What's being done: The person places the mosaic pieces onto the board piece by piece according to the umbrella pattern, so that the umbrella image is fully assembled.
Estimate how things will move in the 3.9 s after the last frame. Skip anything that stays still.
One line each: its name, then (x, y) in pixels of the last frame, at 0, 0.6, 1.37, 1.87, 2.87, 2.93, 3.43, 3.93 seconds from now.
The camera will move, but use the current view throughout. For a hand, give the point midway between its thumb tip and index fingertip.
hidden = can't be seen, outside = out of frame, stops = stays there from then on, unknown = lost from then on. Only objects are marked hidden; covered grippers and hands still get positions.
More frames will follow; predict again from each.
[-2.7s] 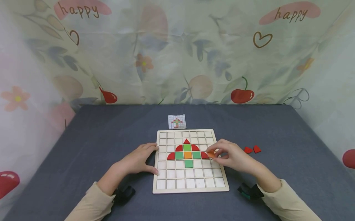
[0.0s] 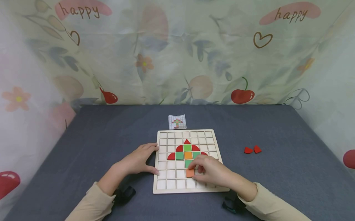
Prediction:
red quarter-circle mosaic tile: (248, 150) (248, 150) (248, 150) (247, 150) (234, 150) (233, 150) (227, 153) (219, 157)
right hand: (190, 172) (194, 165) (242, 145) (242, 150) (229, 150) (228, 151) (223, 154) (215, 158)

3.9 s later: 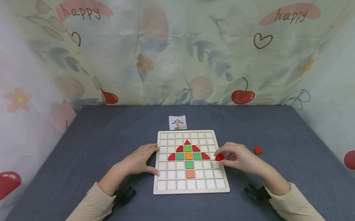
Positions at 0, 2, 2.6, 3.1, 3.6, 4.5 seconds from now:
red quarter-circle mosaic tile: (220, 158) (196, 179) (191, 183) stops
right hand: (216, 158) (193, 178) (190, 181) (190, 181) (190, 181) (212, 154)

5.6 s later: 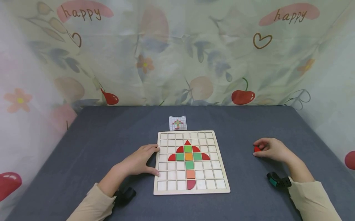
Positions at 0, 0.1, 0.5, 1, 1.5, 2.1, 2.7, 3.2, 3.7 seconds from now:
red quarter-circle mosaic tile: (257, 150) (257, 150) (254, 148) (242, 146) (227, 149) (209, 161) (194, 174) (189, 179) (183, 184)
right hand: (250, 149) (250, 149) (248, 147) (236, 145) (223, 149) (207, 162) (192, 175) (187, 178) (181, 184)

